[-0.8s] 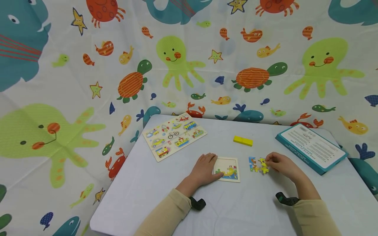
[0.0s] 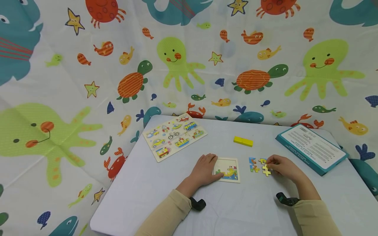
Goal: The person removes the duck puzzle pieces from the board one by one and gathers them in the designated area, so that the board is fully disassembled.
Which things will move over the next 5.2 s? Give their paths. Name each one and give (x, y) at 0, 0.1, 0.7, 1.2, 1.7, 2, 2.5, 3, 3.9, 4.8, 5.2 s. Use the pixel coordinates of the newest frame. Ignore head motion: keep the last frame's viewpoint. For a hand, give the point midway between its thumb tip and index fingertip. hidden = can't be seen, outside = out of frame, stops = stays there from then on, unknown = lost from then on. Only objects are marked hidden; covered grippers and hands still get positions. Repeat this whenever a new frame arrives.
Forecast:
duck-tail edge puzzle piece with pink spot: (233, 169) (233, 169) (233, 169) (233, 169) (233, 169) (233, 169) (233, 170) (233, 170) (232, 169) (246, 163) (263, 164)
right hand: (263, 166) (264, 165) (255, 163) (237, 163) (229, 166) (228, 167) (229, 169) (229, 166) (229, 166) (242, 159) (259, 159)

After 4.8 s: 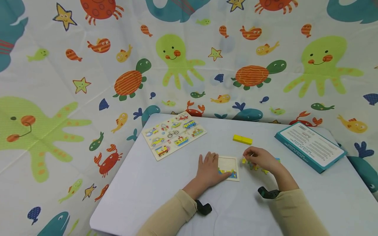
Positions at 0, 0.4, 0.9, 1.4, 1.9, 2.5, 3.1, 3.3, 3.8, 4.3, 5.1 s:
duck-tail edge puzzle piece with pink spot: (246, 161) (262, 162) (276, 168) (280, 170) stops
right hand: (242, 157) (258, 157) (272, 164) (276, 168) (276, 168) (255, 162) (229, 163) (223, 166) (215, 169) stops

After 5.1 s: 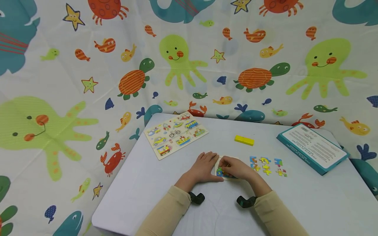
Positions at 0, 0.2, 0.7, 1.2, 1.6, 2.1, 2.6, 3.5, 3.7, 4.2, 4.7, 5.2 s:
green and blue corner puzzle piece: (220, 172) (220, 172) (227, 168) (246, 171) (255, 175) (257, 177) stops
right hand: (218, 168) (218, 168) (226, 164) (245, 166) (253, 170) (255, 174) (254, 174) (238, 168) (232, 168) (223, 170) (223, 171) (223, 173)

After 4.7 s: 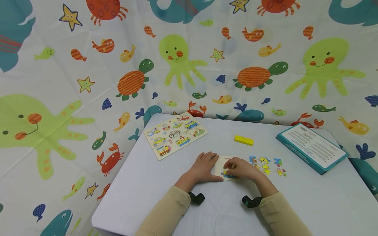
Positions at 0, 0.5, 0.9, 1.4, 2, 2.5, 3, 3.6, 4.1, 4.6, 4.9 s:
yellow and blue duck-belly edge puzzle piece: (227, 174) (227, 174) (227, 174) (228, 172) (239, 168) (258, 169) (268, 176) (269, 179) stops
right hand: (222, 171) (223, 172) (223, 171) (224, 170) (236, 165) (254, 167) (265, 174) (266, 177) (265, 176) (255, 169) (246, 167)

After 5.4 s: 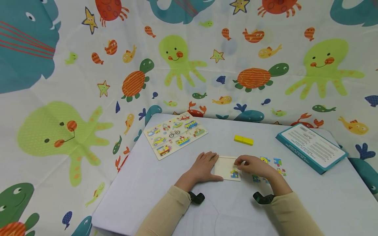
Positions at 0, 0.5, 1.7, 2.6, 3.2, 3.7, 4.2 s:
blue and yellow corner puzzle piece: (234, 174) (234, 174) (234, 174) (244, 170) (263, 170) (276, 174) (282, 179)
right hand: (233, 167) (229, 170) (229, 170) (241, 166) (260, 167) (272, 170) (279, 175)

